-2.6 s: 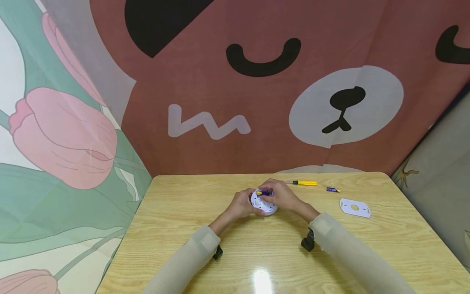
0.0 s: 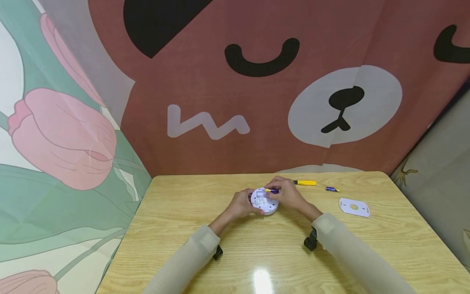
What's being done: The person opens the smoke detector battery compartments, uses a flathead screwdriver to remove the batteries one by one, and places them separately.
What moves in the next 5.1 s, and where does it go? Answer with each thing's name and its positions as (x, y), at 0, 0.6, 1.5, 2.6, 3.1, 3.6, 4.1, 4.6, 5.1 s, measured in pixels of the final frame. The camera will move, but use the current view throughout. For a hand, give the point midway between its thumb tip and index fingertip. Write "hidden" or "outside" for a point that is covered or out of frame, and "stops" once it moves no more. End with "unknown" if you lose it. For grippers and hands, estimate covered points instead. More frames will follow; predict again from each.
purple and yellow battery: (272, 191) (280, 191) (295, 192) (311, 194) (318, 194) (325, 195) (328, 196) stops
right hand: (267, 192) (275, 192) (291, 193) (306, 194) (313, 196) (320, 197) (323, 198) stops

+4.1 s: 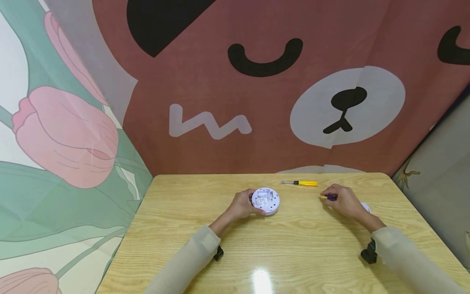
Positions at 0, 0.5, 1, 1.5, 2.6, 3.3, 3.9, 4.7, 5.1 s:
white mounting plate: (365, 207) (365, 207) (365, 207) (365, 207) (365, 207) (365, 207) (351, 206) stops
right hand: (325, 199) (325, 201) (324, 201) (324, 201) (333, 199) (342, 204) (352, 209) stops

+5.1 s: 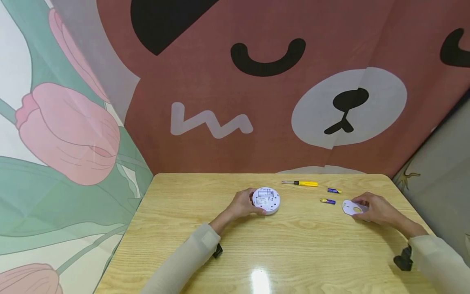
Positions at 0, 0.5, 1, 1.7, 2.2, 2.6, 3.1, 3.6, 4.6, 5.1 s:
white mounting plate: (355, 207) (357, 204) (349, 201) (331, 198) (320, 197) (311, 196) (299, 195) (289, 195) (273, 196) (270, 196)
right hand: (355, 211) (357, 207) (350, 201) (333, 199) (321, 198) (313, 197) (300, 196) (291, 196) (275, 197) (271, 198)

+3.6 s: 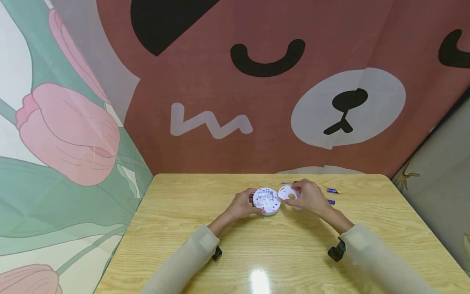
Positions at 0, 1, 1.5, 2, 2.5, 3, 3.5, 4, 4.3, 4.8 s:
white mounting plate: (289, 195) (273, 196) (269, 196) (267, 197) stops
right hand: (291, 196) (275, 197) (271, 198) (269, 199) (268, 198) (267, 200) (267, 199) (275, 193) (276, 196) (276, 199)

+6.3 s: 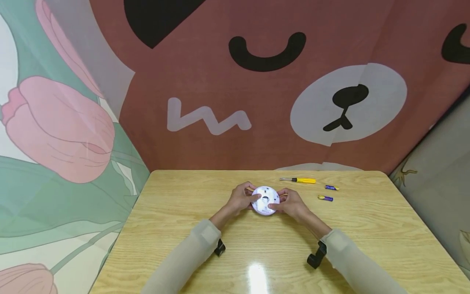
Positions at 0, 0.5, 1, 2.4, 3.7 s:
left hand: (261, 195) (261, 195) (262, 192) (270, 189) (265, 204)
right hand: (274, 202) (273, 202) (273, 199) (275, 188) (270, 204)

